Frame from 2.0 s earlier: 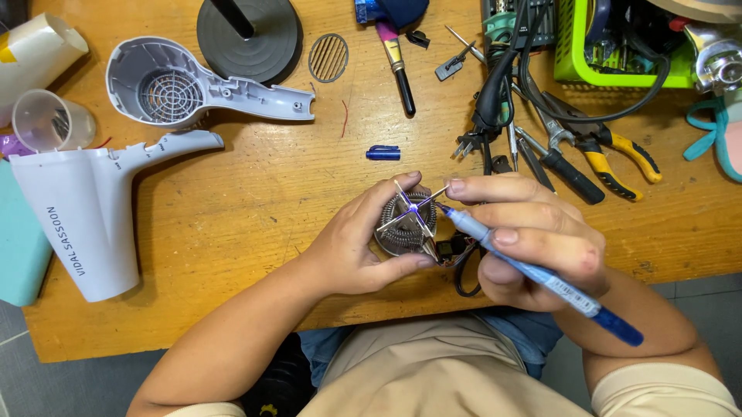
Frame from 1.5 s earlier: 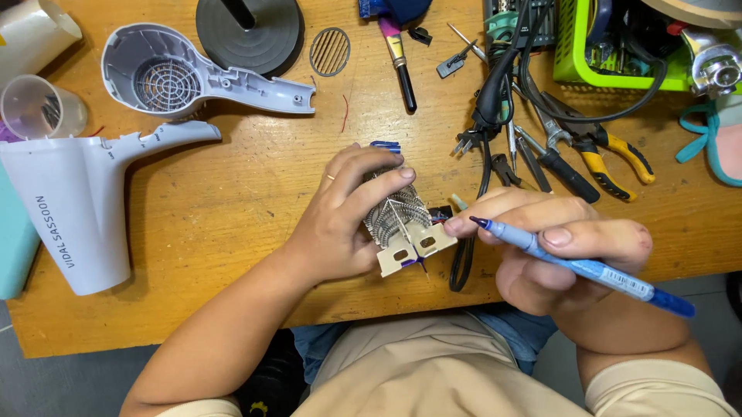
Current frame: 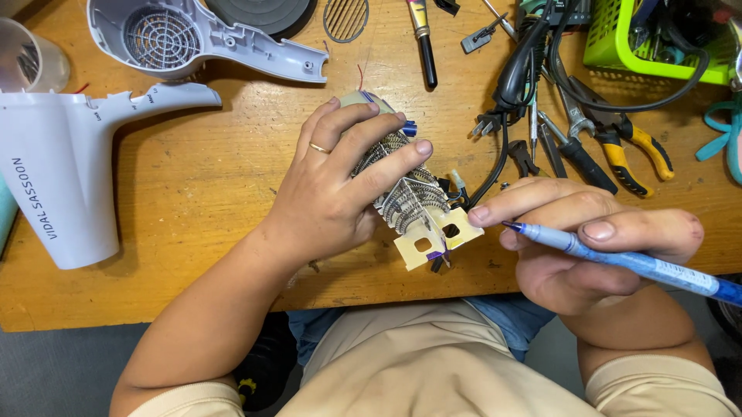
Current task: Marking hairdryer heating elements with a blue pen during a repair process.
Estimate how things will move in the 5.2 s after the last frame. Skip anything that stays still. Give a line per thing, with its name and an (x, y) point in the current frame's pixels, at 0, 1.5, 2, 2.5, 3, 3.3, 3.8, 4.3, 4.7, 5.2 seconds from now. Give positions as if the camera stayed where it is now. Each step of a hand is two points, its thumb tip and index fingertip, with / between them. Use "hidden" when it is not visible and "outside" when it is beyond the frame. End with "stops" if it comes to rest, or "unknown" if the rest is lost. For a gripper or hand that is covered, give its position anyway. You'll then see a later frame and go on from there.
hairdryer heating element assembly: (400, 185) (386, 160) (362, 133) (274, 107) (327, 149) (370, 165) (337, 95) (335, 87) (328, 85) (333, 112)
blue marker pen: (626, 259) (568, 213) (512, 156) (547, 179) (552, 218) (605, 210) (458, 168) (450, 166) (449, 166) (466, 158)
left hand: (376, 176)/(421, 149) (393, 199)/(398, 122) (374, 177)/(365, 103) (254, 159)/(280, 37) (382, 233)/(362, 58) (395, 235)/(435, 160) (361, 153)/(362, 15) (365, 134)/(323, 33) (369, 126)/(315, 41) (350, 155)/(347, 72)
right hand: (622, 280)/(604, 239) (535, 210)/(537, 175) (480, 145)/(481, 114) (520, 168)/(525, 132) (514, 221)/(538, 188) (569, 217)/(599, 173) (436, 171)/(436, 143) (433, 176)/(434, 144) (428, 181)/(436, 142) (443, 169)/(452, 130)

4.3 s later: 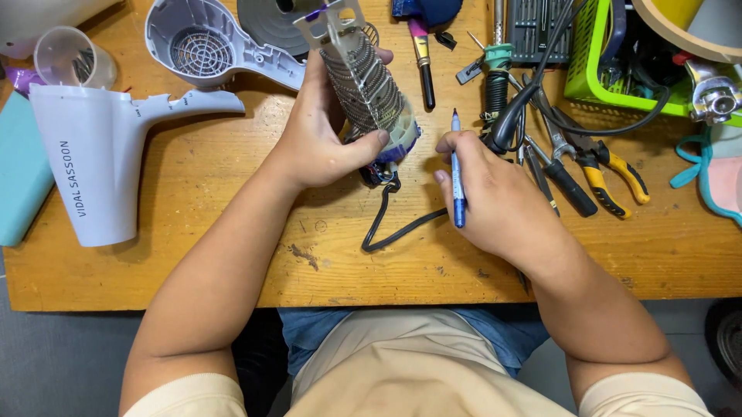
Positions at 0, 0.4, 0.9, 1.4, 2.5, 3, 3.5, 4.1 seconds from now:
hairdryer heating element assembly: (365, 90) (360, 89) (362, 111) (349, 109) (443, 192) stops
blue marker pen: (458, 169) (457, 169) (472, 160) (469, 162) (554, 263) (550, 260) (560, 259) (564, 259)
left hand: (387, 133)/(360, 46) (390, 127)/(354, 52) (372, 150)/(376, 78) (351, 142)/(366, 79) (431, 227)/(467, 164) (428, 227)/(468, 165) stops
right hand: (442, 177)/(445, 150) (438, 183)/(446, 148) (452, 170)/(461, 136) (449, 174)/(459, 140) (506, 257)/(528, 230) (500, 250)/(516, 226) (510, 246)/(522, 224) (514, 244)/(526, 226)

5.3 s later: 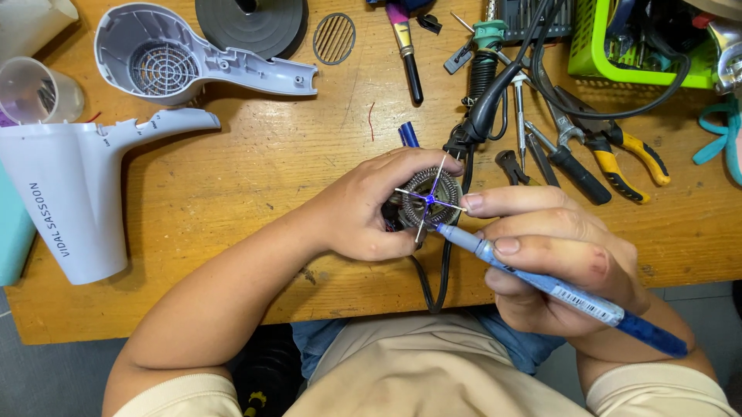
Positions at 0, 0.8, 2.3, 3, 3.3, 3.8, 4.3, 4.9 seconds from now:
blue marker pen: (558, 288) (554, 285) (551, 288) (556, 286) (566, 285) (593, 287) (637, 304) (624, 312)
left hand: (413, 236)/(454, 166) (417, 230)/(453, 165) (416, 231)/(452, 163) (414, 231)/(453, 163) (413, 231)/(452, 163) (424, 224)/(454, 153) (416, 203)/(440, 143) (419, 199)/(441, 143)
right hand: (499, 273)/(508, 250) (497, 270)/(507, 247) (493, 272)/(501, 249) (499, 262)/(508, 249) (508, 263)/(521, 242) (525, 264)/(557, 246) (564, 279)/(574, 261) (548, 285)/(548, 265)

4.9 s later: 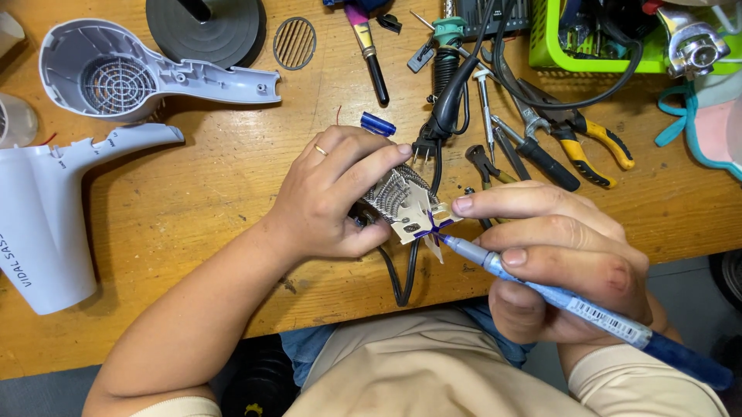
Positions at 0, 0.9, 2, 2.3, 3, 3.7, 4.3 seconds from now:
hairdryer heating element assembly: (402, 199) (401, 197) (391, 188) (393, 189) (401, 193) (398, 195) (396, 198)
blue marker pen: (582, 309) (577, 305) (601, 294) (559, 286) (518, 268) (473, 246) (468, 243)
left hand: (389, 205)/(404, 150) (387, 203)/(402, 147) (387, 209)/(395, 145) (395, 229)/(402, 146) (403, 236)/(422, 167) (407, 247)/(419, 206) (407, 248)/(420, 209)
right hand: (510, 287)/(510, 267) (503, 287)/(507, 263) (551, 286)/(568, 245) (512, 277)/(526, 247) (470, 257)/(484, 232) (434, 240)/(435, 212) (425, 231)/(429, 207)

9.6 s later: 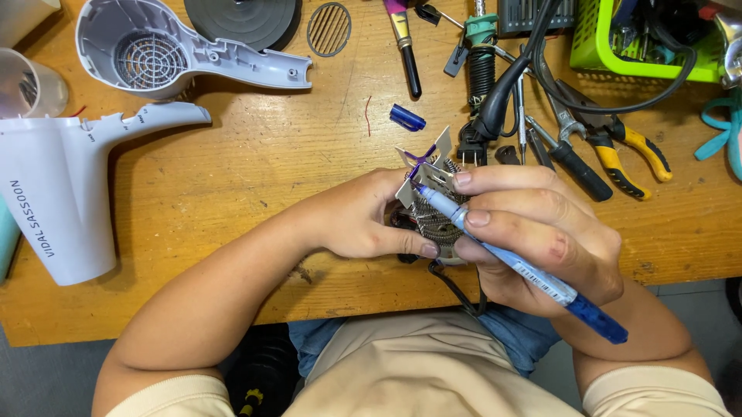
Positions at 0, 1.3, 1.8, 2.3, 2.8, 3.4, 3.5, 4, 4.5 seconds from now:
hairdryer heating element assembly: (434, 205) (428, 204) (424, 201) (427, 203) (426, 203) (427, 190) stops
blue marker pen: (519, 262) (554, 274) (531, 278) (530, 280) (544, 281) (603, 306) (605, 307) (600, 310) (595, 304)
left hand: (434, 253)/(451, 208) (449, 254)/(447, 174) (449, 254)/(450, 172) (450, 255)/(451, 175) (448, 260)/(449, 175) (438, 189)/(418, 143) (436, 184)/(418, 142) (429, 189)/(418, 143) (430, 187)/(419, 143)
right hand: (468, 248)/(475, 221) (504, 262)/(524, 238) (478, 268)/(491, 240) (479, 271)/(486, 240) (493, 267)/(501, 242) (524, 268)/(557, 253) (525, 271)/(555, 254) (519, 277)/(549, 255) (517, 262)/(546, 252)

